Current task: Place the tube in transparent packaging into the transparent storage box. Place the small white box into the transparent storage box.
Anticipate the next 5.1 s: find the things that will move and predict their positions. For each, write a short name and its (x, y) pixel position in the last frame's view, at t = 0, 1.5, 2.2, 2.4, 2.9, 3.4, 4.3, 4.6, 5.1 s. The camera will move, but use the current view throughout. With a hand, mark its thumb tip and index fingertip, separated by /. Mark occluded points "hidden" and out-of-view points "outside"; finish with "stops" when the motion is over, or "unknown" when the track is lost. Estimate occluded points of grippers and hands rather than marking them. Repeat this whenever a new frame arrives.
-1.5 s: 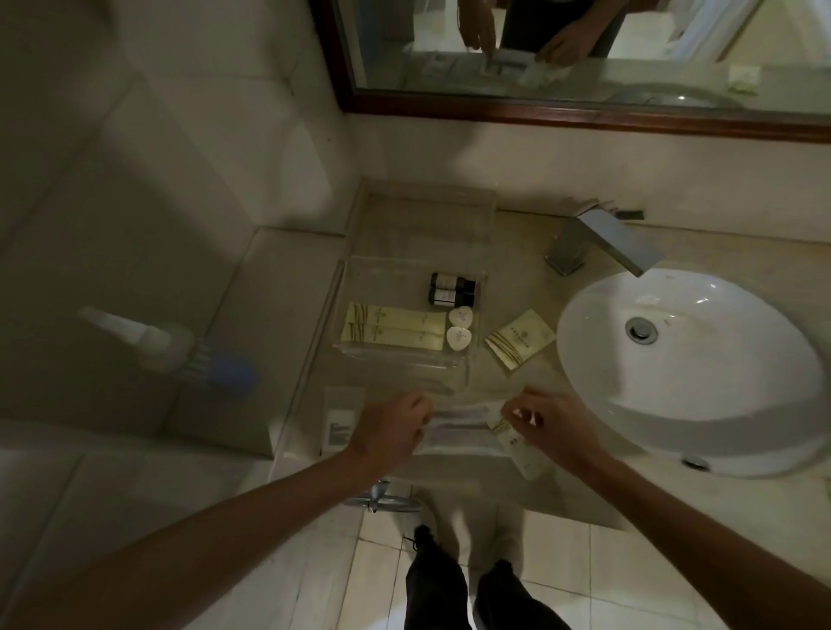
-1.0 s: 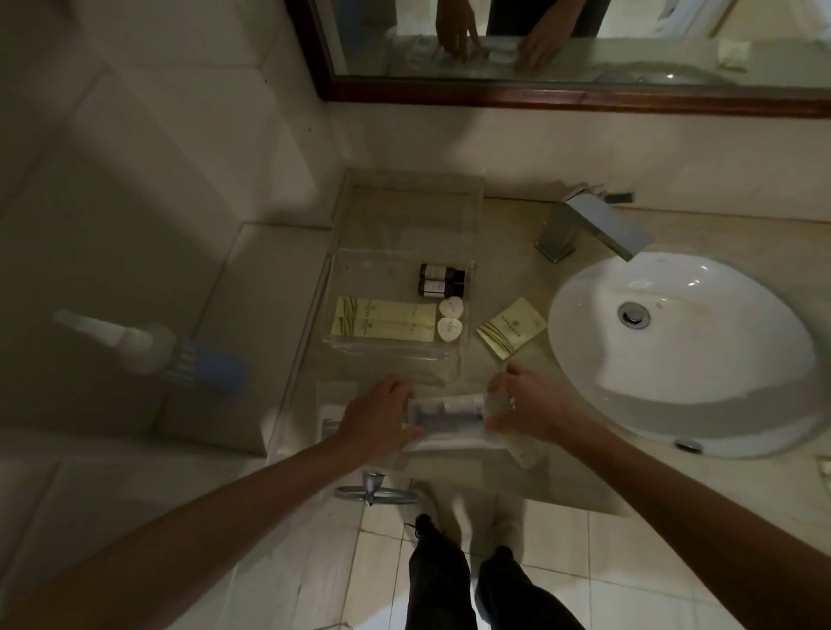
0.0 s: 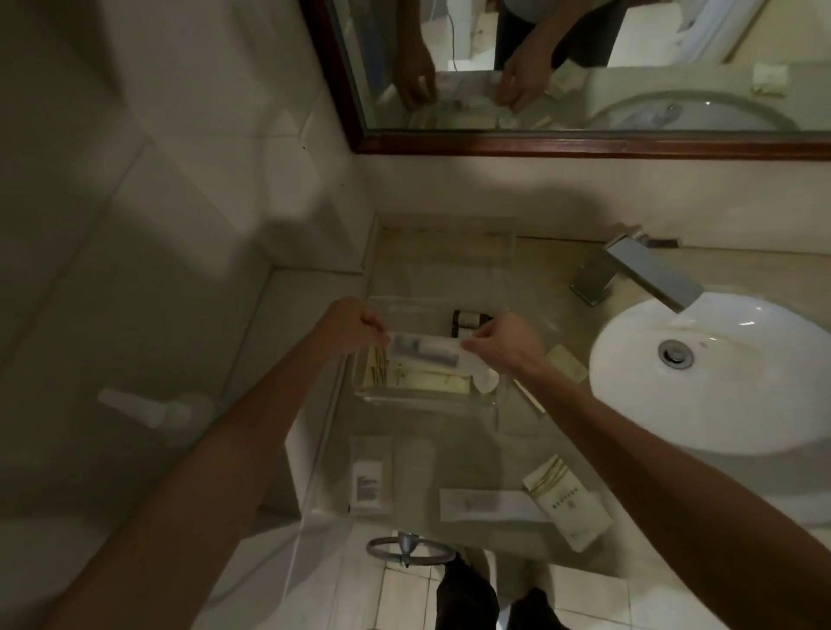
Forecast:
tube in transparent packaging: (426, 351) (407, 336) (407, 336) (407, 336) (407, 336) (407, 336) (407, 336) (407, 336) hidden
small white box: (370, 478) (368, 485) (379, 461) (395, 441) (460, 364) (550, 303) (475, 328) (436, 322) (415, 321)
left hand: (389, 343)/(386, 336) (354, 458)/(340, 466) (374, 478)/(344, 485) (383, 463)/(365, 454) (442, 375)/(424, 381) (536, 297)/(520, 300) (448, 327)/(449, 326) (407, 328)/(401, 325) (384, 322)/(396, 307)
right hand: (465, 341)/(473, 350) (368, 446)/(340, 431) (392, 423)/(388, 421) (414, 410)/(404, 409) (490, 343)/(494, 354) (593, 285)/(591, 296) (525, 313)/(519, 322) (478, 323)/(474, 318) (443, 329)/(445, 334)

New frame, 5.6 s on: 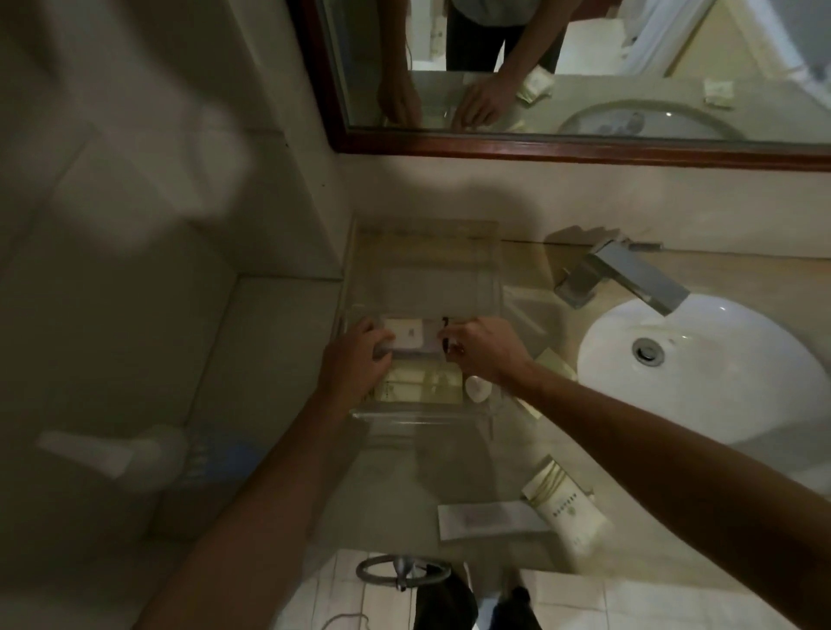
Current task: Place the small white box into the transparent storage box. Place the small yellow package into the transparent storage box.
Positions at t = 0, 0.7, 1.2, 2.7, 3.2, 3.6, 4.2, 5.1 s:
small yellow package: (566, 505) (566, 505) (566, 505) (577, 426) (549, 384) (554, 388) (568, 401) (401, 379)
left hand: (391, 355)/(393, 337) (506, 430)/(508, 418) (532, 417)/(525, 393) (542, 420)/(530, 427) (525, 395)/(521, 380) (533, 382)/(526, 373) (526, 384)/(522, 390) (379, 346)/(382, 337)
right hand: (447, 342)/(438, 335) (637, 451)/(626, 437) (582, 475)/(576, 455) (600, 396)/(599, 402) (551, 349)/(555, 354) (562, 376)/(542, 343) (573, 379)/(572, 371) (421, 360)/(425, 357)

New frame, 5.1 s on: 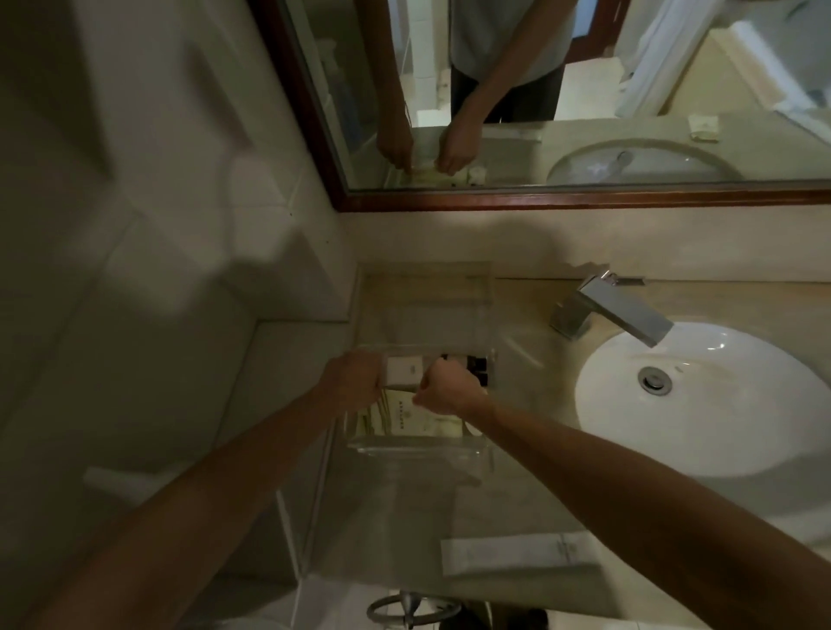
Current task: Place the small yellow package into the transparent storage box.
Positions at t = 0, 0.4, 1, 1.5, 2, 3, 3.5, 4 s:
left hand: (380, 383)/(383, 375) (363, 384)/(364, 381) (455, 362)/(431, 349) (788, 437)/(761, 392) outside outside outside outside
right hand: (420, 395)/(424, 392) (398, 397)/(403, 396) (456, 364)/(469, 360) outside outside outside outside outside

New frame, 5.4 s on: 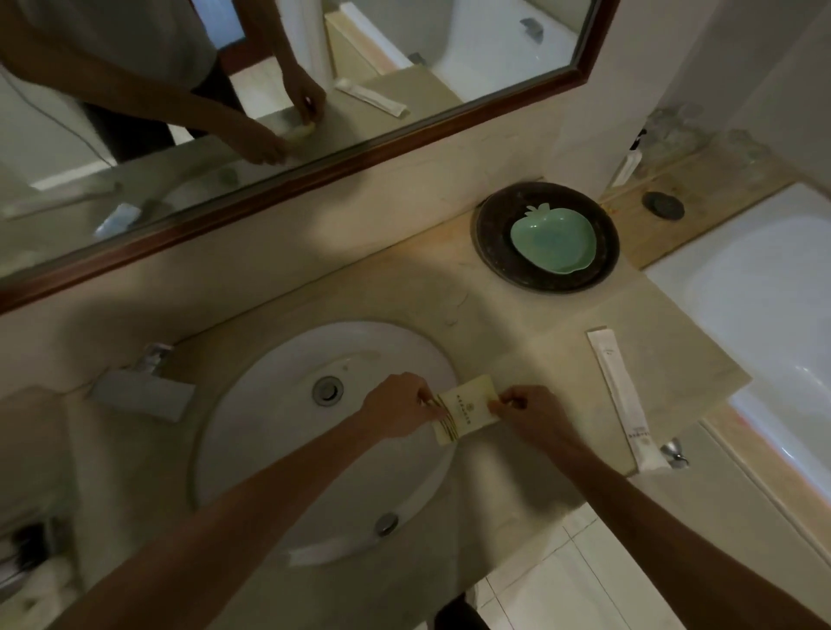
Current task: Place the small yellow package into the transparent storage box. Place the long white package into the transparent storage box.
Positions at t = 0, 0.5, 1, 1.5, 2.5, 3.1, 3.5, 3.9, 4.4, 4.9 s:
small yellow package: (465, 408) (149, 543) outside outside outside stops
long white package: outside outside outside outside outside outside outside outside outside (54, 593)
left hand: (445, 411)/(426, 406) (107, 539)/(96, 552) outside outside outside outside outside outside outside outside
right hand: (492, 404)/(495, 408) (190, 531)/(196, 539) outside outside/(37, 621) outside outside outside outside outside outside

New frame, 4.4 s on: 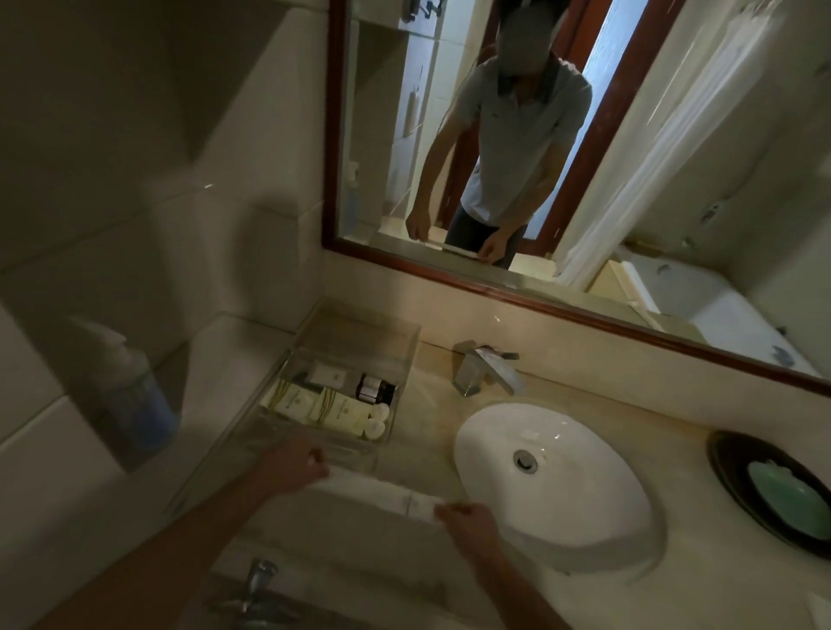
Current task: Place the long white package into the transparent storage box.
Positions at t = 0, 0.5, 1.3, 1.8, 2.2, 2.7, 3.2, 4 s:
long white package: (379, 494) (344, 426) (336, 414) (305, 405) stops
long white package: (821, 611) (821, 611) (821, 611) (821, 611) (821, 611) (821, 611) outside outside
left hand: (330, 469)/(324, 467) (300, 392)/(293, 395) (297, 378)/(284, 377) (436, 365)/(419, 329) (627, 457)/(611, 419) (822, 610)/(786, 561) (813, 622)/(787, 575) outside/(765, 605)
right hand: (435, 511)/(438, 524) (398, 434)/(396, 443) (381, 405)/(382, 413) (459, 376)/(469, 382) (689, 481)/(697, 490) outside (830, 605)/outside outside

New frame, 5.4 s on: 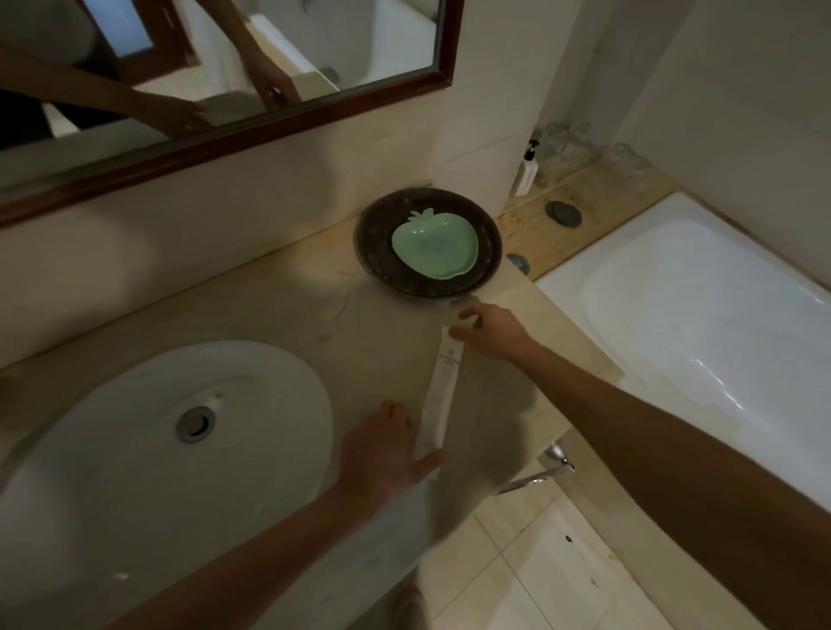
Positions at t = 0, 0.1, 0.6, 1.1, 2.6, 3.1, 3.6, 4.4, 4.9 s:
long white package: (440, 396) (439, 395) (367, 396) outside outside outside stops
left hand: (446, 451)/(406, 428) (443, 451)/(407, 428) (300, 427)/(287, 430) outside outside outside outside outside outside
right hand: (449, 332)/(463, 319) (445, 334)/(458, 324) (417, 354)/(422, 368) outside/(21, 595) outside outside outside outside outside

